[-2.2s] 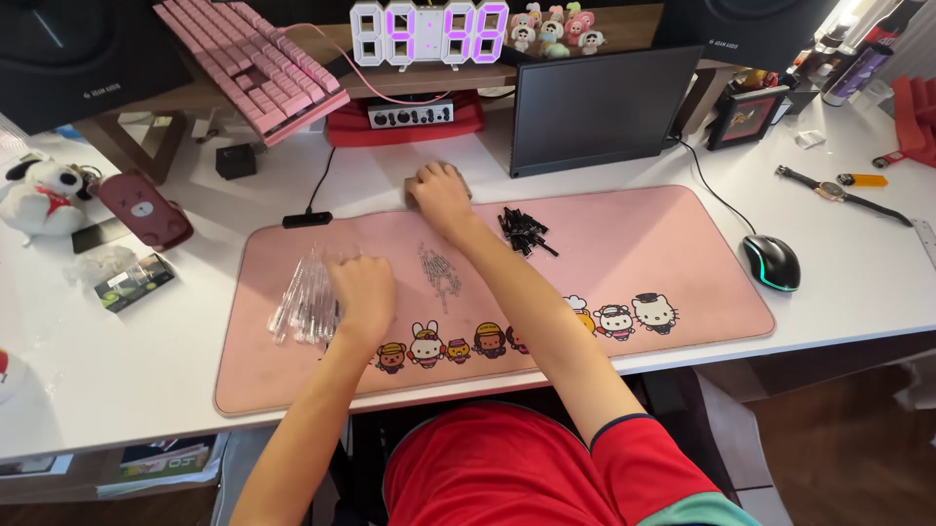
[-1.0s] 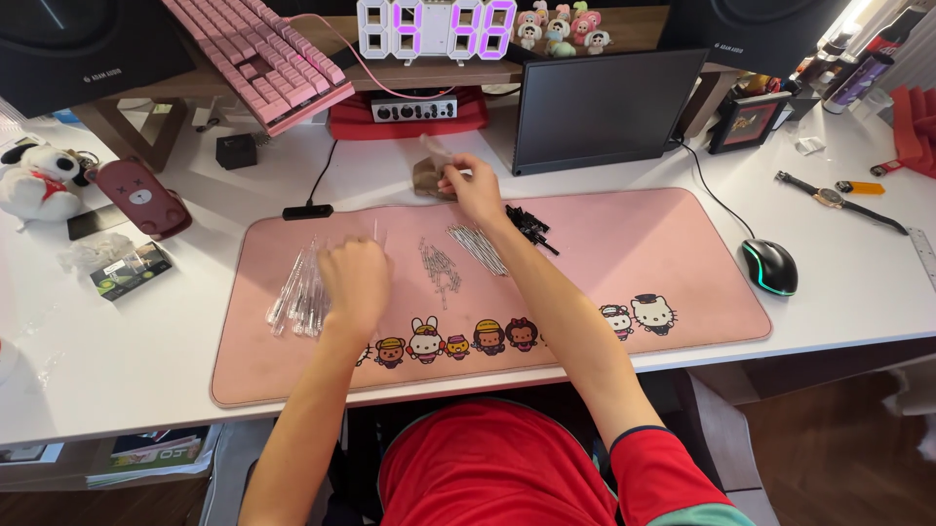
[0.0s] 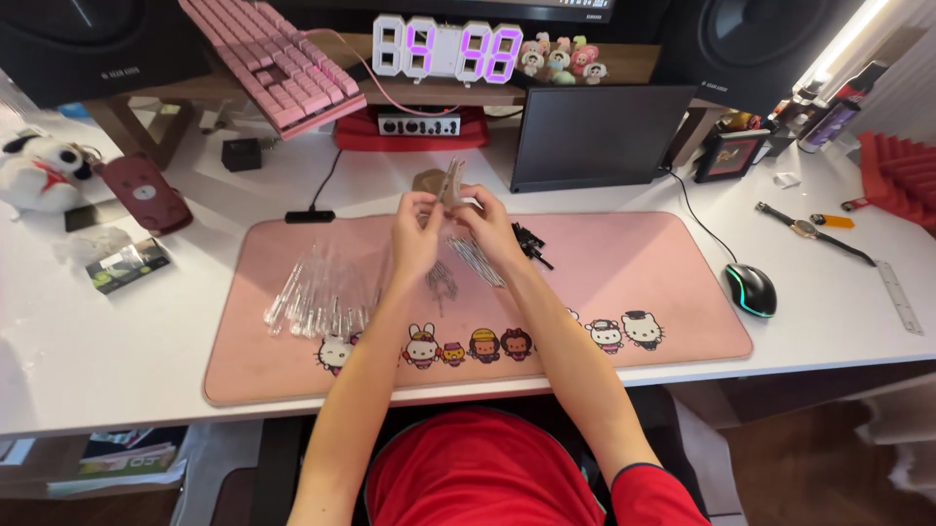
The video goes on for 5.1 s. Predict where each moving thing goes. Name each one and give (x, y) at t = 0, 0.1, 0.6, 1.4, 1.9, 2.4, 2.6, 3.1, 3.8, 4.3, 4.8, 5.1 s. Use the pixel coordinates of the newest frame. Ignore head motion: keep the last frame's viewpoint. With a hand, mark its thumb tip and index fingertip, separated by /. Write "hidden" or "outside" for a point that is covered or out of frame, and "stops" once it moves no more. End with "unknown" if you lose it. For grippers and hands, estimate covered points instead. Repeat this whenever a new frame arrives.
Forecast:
brown striped cloth: (439, 187) (437, 185) (442, 186) (449, 189) (452, 190) (462, 188) (455, 189) (444, 190) (452, 191) stops
clear plastic pen barrel: (446, 190) (446, 188) (455, 204) (457, 207) (459, 207) (463, 208) (456, 209) (450, 212) stops
left hand: (439, 206)/(432, 198) (439, 205)/(432, 198) (455, 214)/(446, 209) (454, 214)/(447, 210) (456, 216)/(450, 209) (462, 220)/(454, 216) (457, 224)/(453, 214) (451, 224)/(446, 223) stops
right hand: (448, 209)/(452, 197) (459, 205)/(447, 195) (459, 193)/(455, 201) (460, 187)/(456, 202) (468, 184)/(468, 201) (483, 180)/(479, 200) (472, 183)/(470, 202) (460, 191)/(460, 205) (471, 182)/(464, 197) (470, 187)/(464, 202) stops

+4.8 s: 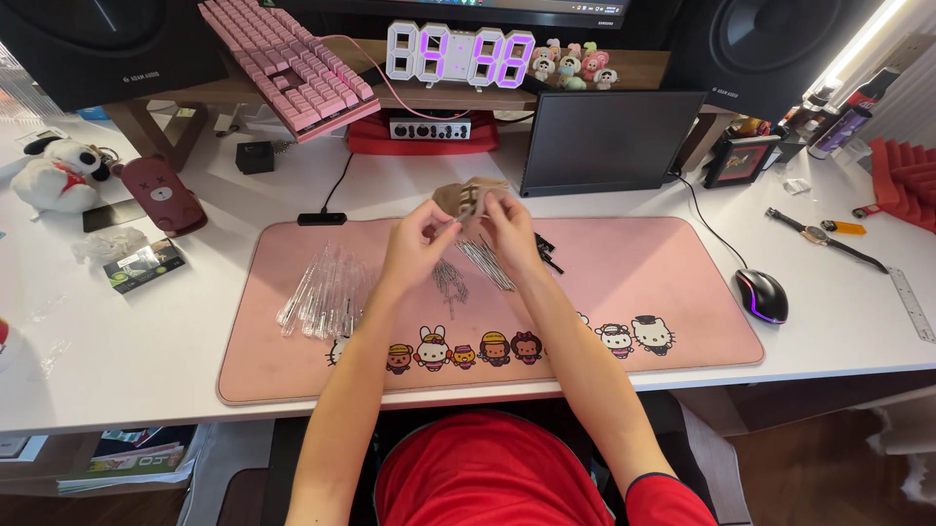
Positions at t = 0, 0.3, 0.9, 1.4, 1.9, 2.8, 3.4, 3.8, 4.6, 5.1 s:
clear plastic pen barrel: (462, 219) (462, 221) (461, 219) (465, 220) (459, 218) (426, 205) (444, 220) (446, 232) (458, 216) (466, 216)
left hand: (461, 228)/(454, 225) (463, 229)/(454, 227) (463, 225)/(454, 224) (464, 230)/(455, 227) (454, 224)/(445, 224) (408, 192)/(418, 187) (444, 213)/(434, 204) (448, 221)/(443, 219) (452, 221)/(452, 227) (452, 225)/(452, 233)
right hand: (482, 190)/(480, 204) (481, 194)/(477, 207) (471, 198)/(471, 214) (488, 192)/(484, 206) (481, 192)/(479, 206) (488, 192)/(488, 206) (462, 209)/(458, 217) (451, 214)/(448, 215) (469, 201)/(466, 213) (502, 184)/(496, 196)

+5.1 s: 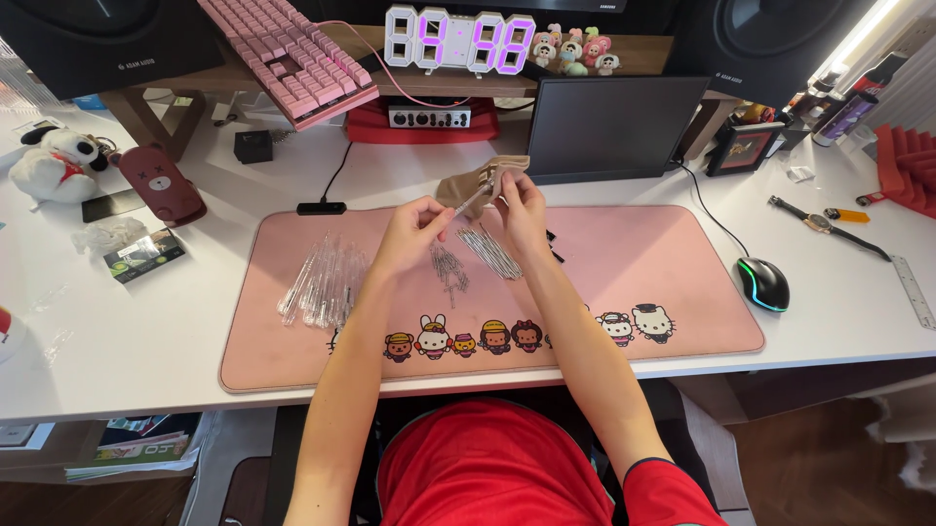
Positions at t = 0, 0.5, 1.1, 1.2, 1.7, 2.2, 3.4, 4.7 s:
left hand: (452, 212)/(452, 220) (456, 216)/(453, 215) (449, 213)/(447, 209) (445, 210)/(444, 208) (435, 205)/(434, 202) (433, 198)/(431, 195) (450, 197)/(452, 185) (460, 207)/(455, 209)
right hand: (503, 171)/(496, 183) (499, 174)/(492, 184) (503, 170)/(495, 179) (504, 170)/(495, 180) (502, 174)/(493, 186) (492, 178)/(488, 191) stops

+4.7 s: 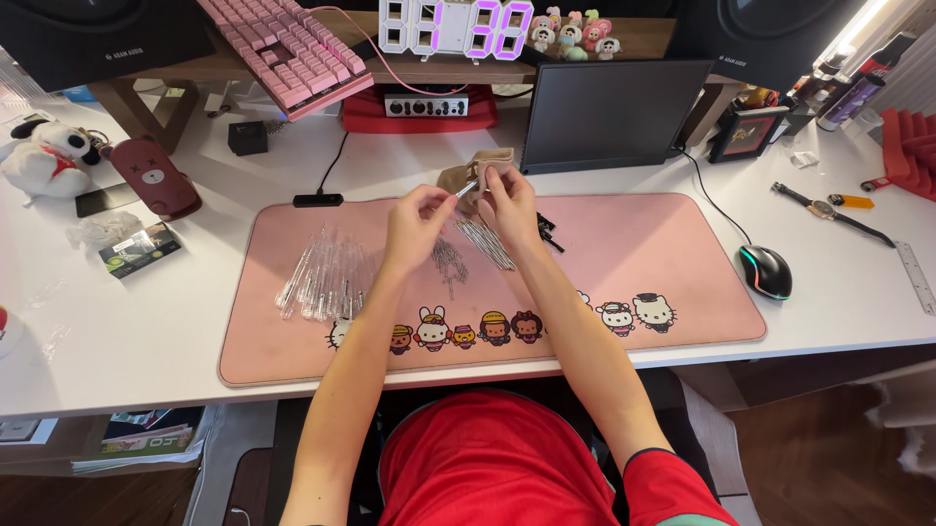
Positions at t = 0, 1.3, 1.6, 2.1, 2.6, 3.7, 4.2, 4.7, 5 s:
brown striped cloth: (474, 178) (465, 180) (471, 178) (466, 181) (476, 179) (462, 156) (453, 185) stops
clear plastic pen barrel: (462, 193) (460, 201) (463, 198) (461, 198) (467, 195) (416, 150) (415, 152) (407, 168) (373, 188)
left hand: (457, 198)/(452, 200) (462, 201)/(454, 202) (462, 204)/(452, 201) (459, 203)/(450, 200) (457, 204)/(453, 212) (393, 171)/(396, 171) (393, 169)/(394, 171) (401, 164)/(397, 167) (379, 186)/(389, 187)
right hand: (484, 165)/(479, 176) (476, 173)/(470, 185) (485, 165)/(480, 178) (480, 170)/(475, 183) (501, 162)/(495, 172) (480, 125)/(476, 137) (468, 171)/(466, 169) (479, 177)/(478, 168) (531, 201)/(535, 197)

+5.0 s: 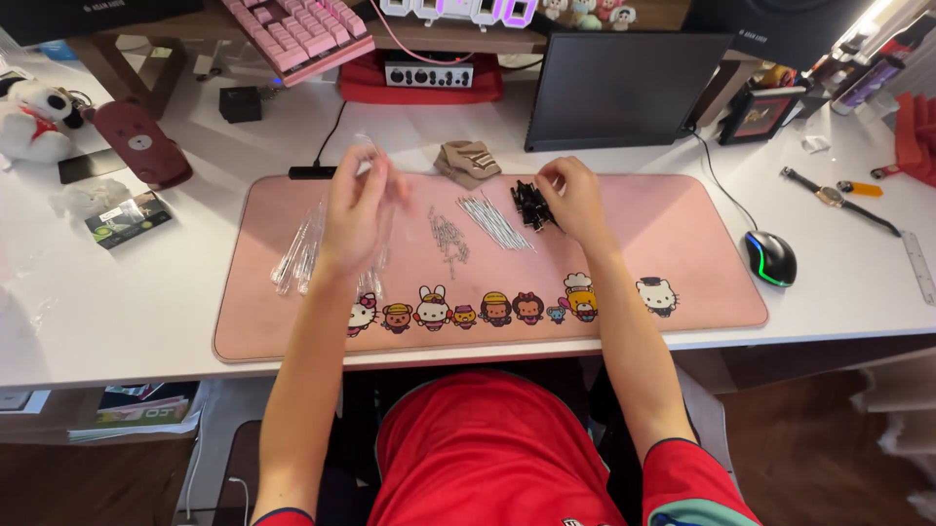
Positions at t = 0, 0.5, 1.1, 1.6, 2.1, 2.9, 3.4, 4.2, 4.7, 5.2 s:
clear plastic pen barrel: (374, 162) (403, 197) (394, 196) (401, 155) (449, 195) (460, 205) (461, 205) (460, 202) stops
small metal spring: hidden hidden hidden (443, 167) (497, 162) (486, 174) (482, 175) (479, 177) hidden hidden
left hand: (381, 160)/(391, 161) (400, 209)/(406, 201) (390, 207)/(400, 201) (400, 165)/(412, 166) (457, 181)/(462, 167) (464, 202)/(468, 187) (466, 202)/(469, 188) (462, 199)/(466, 185) (458, 194)/(463, 182) (455, 191)/(458, 180)
right hand: (537, 181)/(541, 177) (434, 208)/(430, 203) (432, 205)/(432, 205) (448, 182)/(444, 162) (508, 160)/(506, 143) (496, 166)/(494, 157) (487, 170)/(488, 163) (484, 172)/(481, 167) (484, 174)/(478, 170) (479, 177)/(473, 169)

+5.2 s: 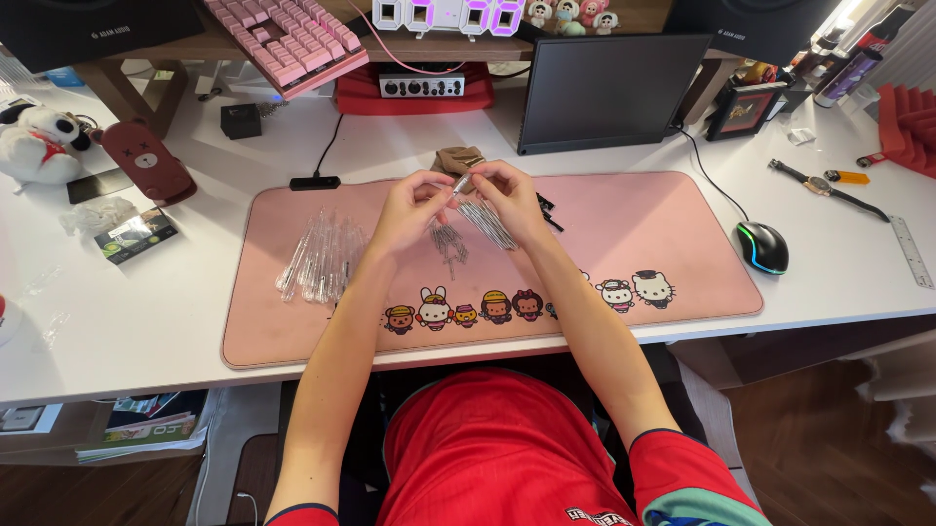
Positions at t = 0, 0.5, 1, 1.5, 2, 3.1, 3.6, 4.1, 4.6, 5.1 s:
clear plastic pen barrel: (452, 196) (450, 195) (449, 195) (448, 195) (451, 206) (448, 218) (448, 221) (448, 225) (449, 226) (441, 209)
left hand: (451, 191)/(453, 180) (449, 189)/(452, 180) (448, 189)/(451, 179) (448, 188)/(450, 179) (452, 193)/(459, 185) (462, 202)/(460, 190) (462, 202)/(463, 190) (464, 204)/(464, 191) (464, 206)/(464, 193) (450, 189)/(448, 179)

